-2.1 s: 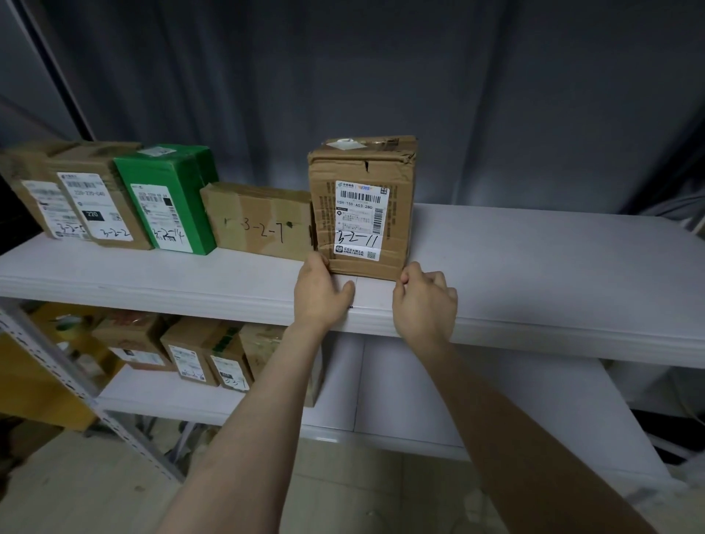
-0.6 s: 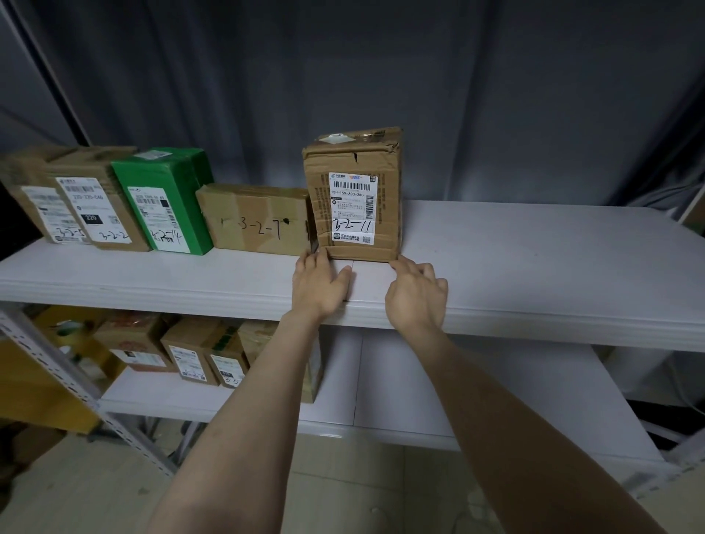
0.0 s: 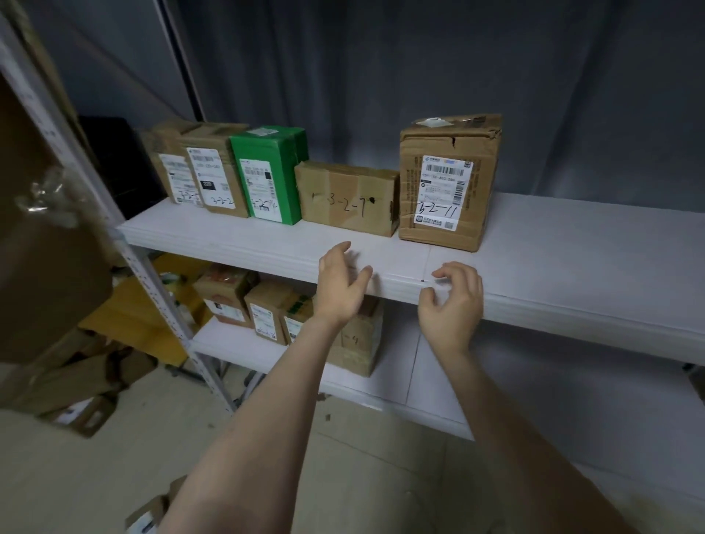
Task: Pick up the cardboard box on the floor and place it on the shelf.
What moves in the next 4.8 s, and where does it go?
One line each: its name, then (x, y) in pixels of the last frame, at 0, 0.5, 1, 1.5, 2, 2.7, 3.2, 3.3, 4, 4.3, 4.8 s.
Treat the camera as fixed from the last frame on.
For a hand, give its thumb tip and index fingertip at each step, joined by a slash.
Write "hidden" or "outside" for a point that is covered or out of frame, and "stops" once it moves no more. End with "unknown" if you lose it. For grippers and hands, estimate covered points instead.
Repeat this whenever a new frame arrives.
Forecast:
small cardboard box marked 3-1-3: hidden hidden outside outside outside outside outside outside (220, 532) (189, 492) outside
left hand: (367, 265)/(349, 243) (247, 338)/(224, 314) (109, 467)/(83, 448) outside (92, 527)/outside outside outside outside (185, 523)/(173, 512) (155, 499)/(151, 483) outside
right hand: (432, 290)/(435, 277) (292, 370)/(297, 357) (181, 478)/(180, 463) (121, 519)/(123, 500) (148, 502)/(155, 478) outside/(213, 523) outside outside outside/(257, 520) outside/(240, 484) outside

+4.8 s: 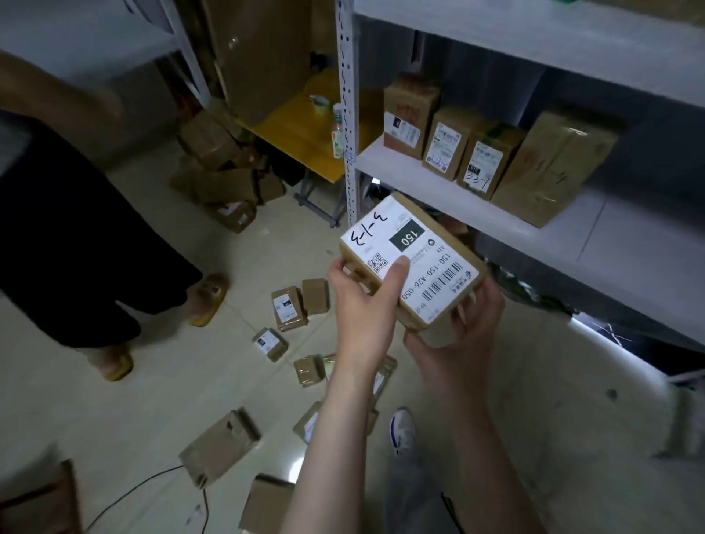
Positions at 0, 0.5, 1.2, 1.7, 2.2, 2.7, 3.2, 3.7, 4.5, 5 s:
small cardboard box marked 3-1-3: (411, 261) (386, 265) hidden hidden hidden hidden hidden hidden hidden hidden
left hand: (403, 260)/(354, 251) (383, 306)/(267, 268) unknown
right hand: (404, 333)/(473, 270) (406, 333)/(469, 241) unknown

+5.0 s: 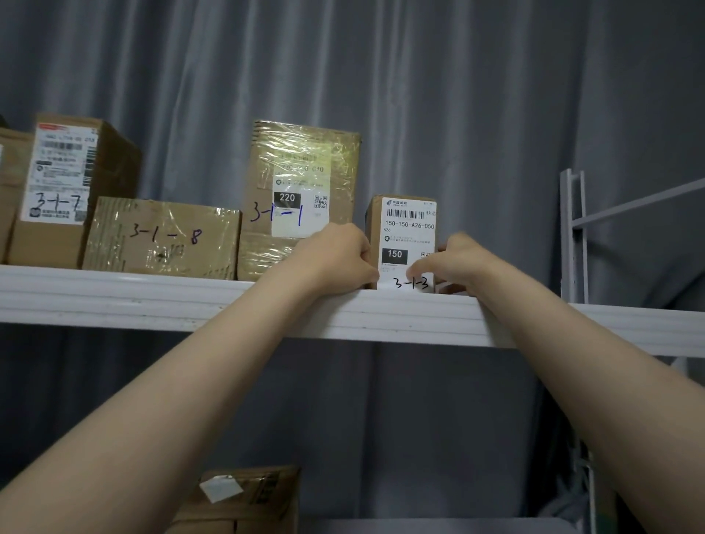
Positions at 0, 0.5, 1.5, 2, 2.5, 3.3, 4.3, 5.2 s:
small cardboard box marked 3-1-3: (402, 242) (393, 243) (385, 242) (385, 243) (392, 243) (373, 279) hidden hidden
left hand: (372, 272)/(357, 274) (373, 273)/(368, 272) (369, 271)/(354, 267) (370, 270)/(355, 265) (380, 254)/(371, 248) outside unknown
right hand: (405, 279)/(418, 263) (424, 272)/(429, 263) (421, 247)/(413, 266) (437, 244)/(424, 263) (436, 238)/(430, 246) outside unknown

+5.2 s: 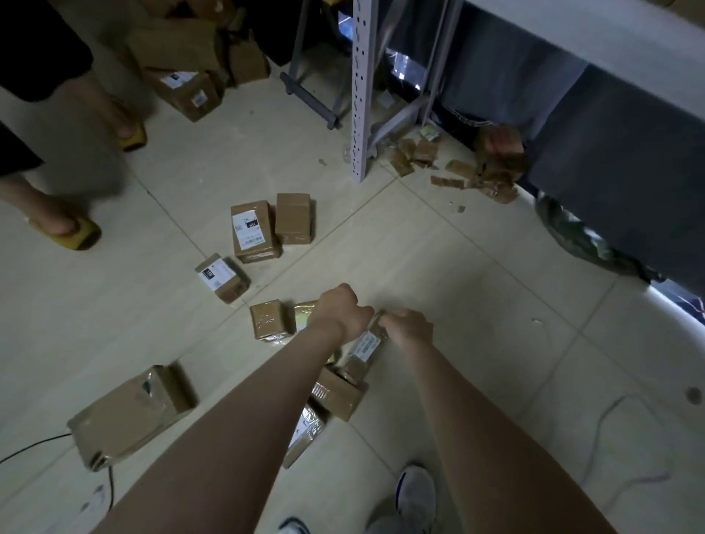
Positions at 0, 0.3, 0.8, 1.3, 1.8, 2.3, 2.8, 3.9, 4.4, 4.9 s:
long taped cardboard box marked 3-3-9: (365, 348) (365, 348) (368, 345) (413, 321) (640, 148) hidden hidden hidden hidden hidden
left hand: (366, 306)/(351, 302) (337, 325)/(332, 331) (321, 329)/(322, 332) (362, 309)/(356, 306) (506, 183)/(425, 239) unknown
right hand: (384, 318)/(385, 325) (339, 345)/(350, 352) (330, 372)/(343, 374) (396, 349)/(396, 336) (543, 269)/(580, 255) unknown

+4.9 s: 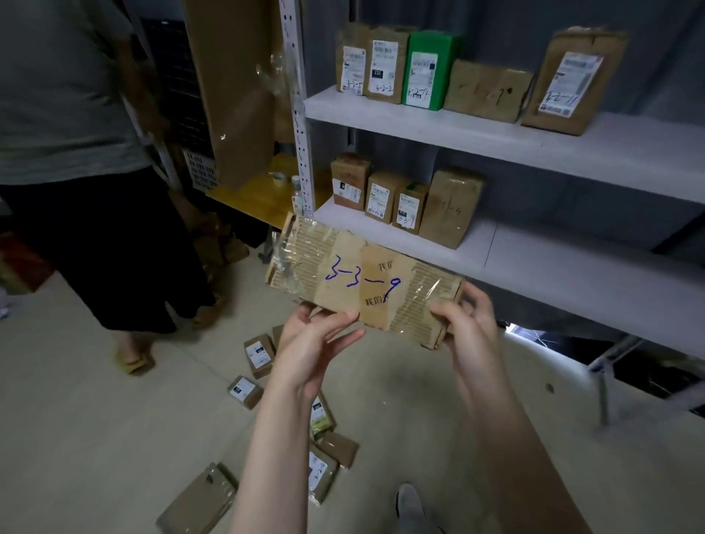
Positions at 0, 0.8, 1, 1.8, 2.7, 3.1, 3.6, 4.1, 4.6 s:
long taped cardboard box marked 3-3-9: (365, 281) (435, 254) (458, 246) (501, 269) (491, 256) (486, 259) (490, 254) (495, 252) (495, 252)
left hand: (355, 315)/(338, 294) (444, 259)/(429, 247) (475, 235)/(465, 228) (487, 201)/(467, 205) (483, 206)/(478, 210) (478, 214)/(475, 215) (470, 223)/(464, 227) (452, 233)/(448, 238) (384, 268)/(387, 268)
right hand: (429, 305)/(449, 280) (500, 259)/(519, 235) (526, 250)/(537, 226) (540, 255)/(538, 252) (523, 239)/(530, 237) (522, 240)/(528, 245) (513, 244)/(533, 241) (490, 263)/(494, 258) (427, 274)/(426, 269)

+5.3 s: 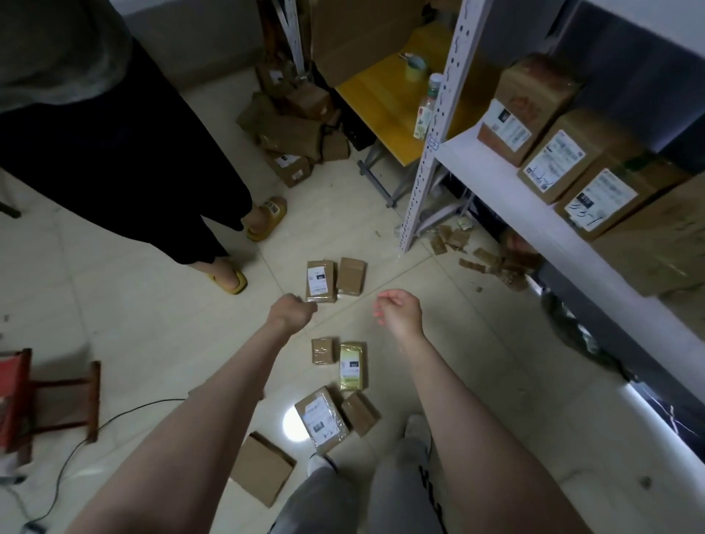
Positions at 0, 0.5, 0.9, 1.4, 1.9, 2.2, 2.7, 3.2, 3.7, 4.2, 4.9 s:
brown cardboard box marked 3-3-8: (350, 276) (350, 276) (350, 276) (352, 272) (378, 268) (395, 249) (503, 225) outside hidden hidden hidden
left hand: (313, 304)/(309, 313) (330, 269)/(327, 274) (343, 269)/(330, 267) (365, 279)/(339, 270) (384, 272)/(363, 269) (385, 253)/(391, 257) (460, 230)/(506, 232) unknown
right hand: (380, 301)/(377, 298) (373, 265)/(374, 266) (366, 265)/(375, 265) (383, 272)/(388, 274) (396, 272)/(399, 274) (411, 254)/(406, 257) (535, 297)/(523, 287) unknown

